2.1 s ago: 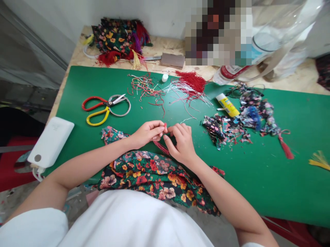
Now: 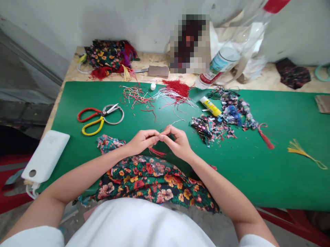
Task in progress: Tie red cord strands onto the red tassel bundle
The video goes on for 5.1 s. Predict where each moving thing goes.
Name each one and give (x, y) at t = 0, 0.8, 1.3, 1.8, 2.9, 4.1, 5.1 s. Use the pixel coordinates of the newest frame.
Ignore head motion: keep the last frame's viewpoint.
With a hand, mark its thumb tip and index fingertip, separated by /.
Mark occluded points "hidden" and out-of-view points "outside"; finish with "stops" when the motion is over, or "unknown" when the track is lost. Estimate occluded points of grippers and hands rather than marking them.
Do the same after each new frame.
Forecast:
red cord strand: hidden hidden (177, 114) (158, 133) (160, 137) stops
left hand: (161, 137)/(159, 142) (160, 135)/(160, 140) (159, 131)/(158, 135) (155, 125)/(158, 128) (159, 137)/(161, 142) (160, 134)/(158, 137) (160, 134)/(159, 138)
right hand: (159, 135)/(161, 138) (174, 112)/(175, 113) (178, 111)/(177, 114) (162, 135)/(161, 138) (160, 131)/(159, 133) (160, 134)/(161, 136) (161, 130)/(162, 135)

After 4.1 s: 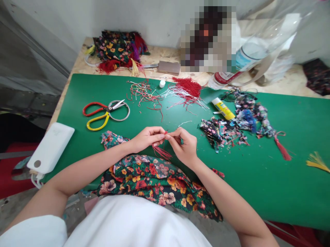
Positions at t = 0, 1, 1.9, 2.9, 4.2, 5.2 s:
red cord strand: hidden hidden hidden (190, 115) (162, 137) (163, 138)
left hand: (167, 135)/(164, 138) (167, 135)/(165, 139) (163, 127)/(161, 130) (162, 126)/(161, 129) (162, 125)/(162, 128) (165, 129)/(164, 133)
right hand: (167, 135)/(168, 138) (169, 132)/(168, 136) (163, 138)/(164, 144) (191, 114)/(192, 116) (164, 146)/(165, 150) (165, 143)/(167, 143)

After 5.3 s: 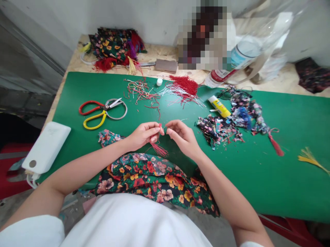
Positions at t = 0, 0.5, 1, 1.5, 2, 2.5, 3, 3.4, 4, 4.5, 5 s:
red tassel bundle: (156, 144) (157, 145) (157, 145) (157, 146) (157, 145) (154, 142) (153, 137) (153, 142) stops
red cord strand: (163, 132) (165, 132) (163, 134) (163, 134) (162, 137) (158, 136) (154, 135) hidden hidden hidden hidden
red cord strand: hidden hidden hidden hidden hidden hidden hidden hidden (182, 108) (166, 122) (164, 123)
left hand: (163, 128)/(162, 133) (163, 129)/(163, 134) (164, 132)/(162, 137) (165, 132)/(162, 136) (164, 131)/(162, 136) (160, 125)/(160, 128) (155, 119)/(154, 123) (156, 121)/(155, 125) stops
right hand: (167, 129)/(166, 128) (168, 127)/(169, 131) (164, 131)/(163, 133) (164, 131)/(164, 133) (170, 130)/(169, 129) (157, 139)/(159, 139) (158, 142)/(159, 146) (160, 144)/(165, 146) (166, 124)/(169, 105) (160, 138)/(162, 126) (168, 127)/(166, 125)

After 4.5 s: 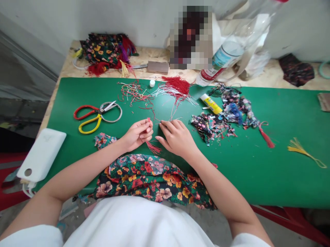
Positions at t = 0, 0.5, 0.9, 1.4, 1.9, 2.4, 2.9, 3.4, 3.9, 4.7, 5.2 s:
red cord strand: (161, 122) (158, 123) (158, 124) (159, 125) (159, 125) (159, 127) (157, 129) stops
left hand: (152, 122)/(151, 126) (152, 122)/(152, 126) (154, 123)/(153, 127) (155, 125)/(154, 128) (155, 124)/(154, 128) (156, 127)/(157, 131) (156, 127)/(157, 130) (157, 130)/(158, 135) stops
right hand: (156, 138)/(157, 126) (163, 127)/(161, 125) (162, 126)/(163, 127) (162, 127)/(163, 126) (162, 127)/(163, 128) (162, 129)/(162, 134) (159, 130)/(160, 133) (159, 129)/(158, 131) (159, 130)/(159, 133) stops

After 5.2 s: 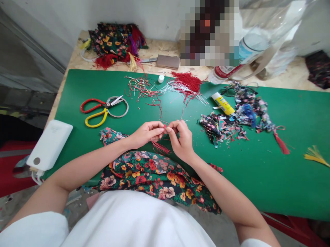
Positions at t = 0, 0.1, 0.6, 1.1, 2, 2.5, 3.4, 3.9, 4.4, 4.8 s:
red cord strand: (166, 128) (166, 128) (164, 130) (158, 135) hidden hidden hidden hidden hidden hidden
red cord strand: hidden hidden hidden (171, 123) (168, 123) (168, 123) (164, 126) (163, 129) (167, 134) (166, 135)
left hand: (167, 128)/(164, 132) (168, 128)/(164, 133) (166, 126)/(163, 131) (161, 121)/(160, 125) (159, 120)/(157, 123) (161, 121)/(160, 125) (163, 122)/(164, 124) (163, 123)/(164, 126) (167, 131)/(166, 136) (166, 131)/(165, 136)
right hand: (168, 127)/(168, 132) (168, 127)/(168, 132) (166, 131)/(164, 131) (159, 139)/(163, 143) (173, 124)/(173, 120) (171, 123)/(172, 124) (167, 127)/(167, 130) (165, 129)/(167, 132) (172, 127)/(166, 125) (168, 127)/(167, 131)

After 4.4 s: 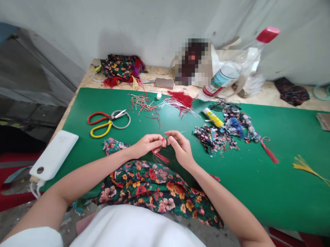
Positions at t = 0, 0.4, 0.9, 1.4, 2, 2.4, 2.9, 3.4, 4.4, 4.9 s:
red tassel bundle: (159, 152) (159, 153) (159, 153) (158, 153) (158, 153) (158, 153) (158, 152) (158, 152) (154, 146) (155, 149)
red cord strand: (165, 143) (164, 143) (163, 143) (163, 144) (164, 144) (163, 143) (164, 143) (163, 144) (157, 145) hidden
left hand: (165, 141)/(164, 146) (164, 141)/(163, 146) (164, 138)/(161, 142) (163, 139)/(161, 142) (165, 139)/(162, 143) (165, 139)/(162, 143) (165, 139)/(162, 144) (164, 139)/(162, 143) (157, 128)/(156, 132) (157, 129)/(156, 133)
right hand: (169, 137)/(164, 135) (166, 138)/(165, 141) (163, 142)/(162, 143) (164, 141)/(164, 142) (164, 140)/(164, 141) (165, 140)/(164, 140) (164, 139)/(164, 141) (165, 139)/(165, 141) (154, 154)/(161, 156) (169, 129)/(170, 127)

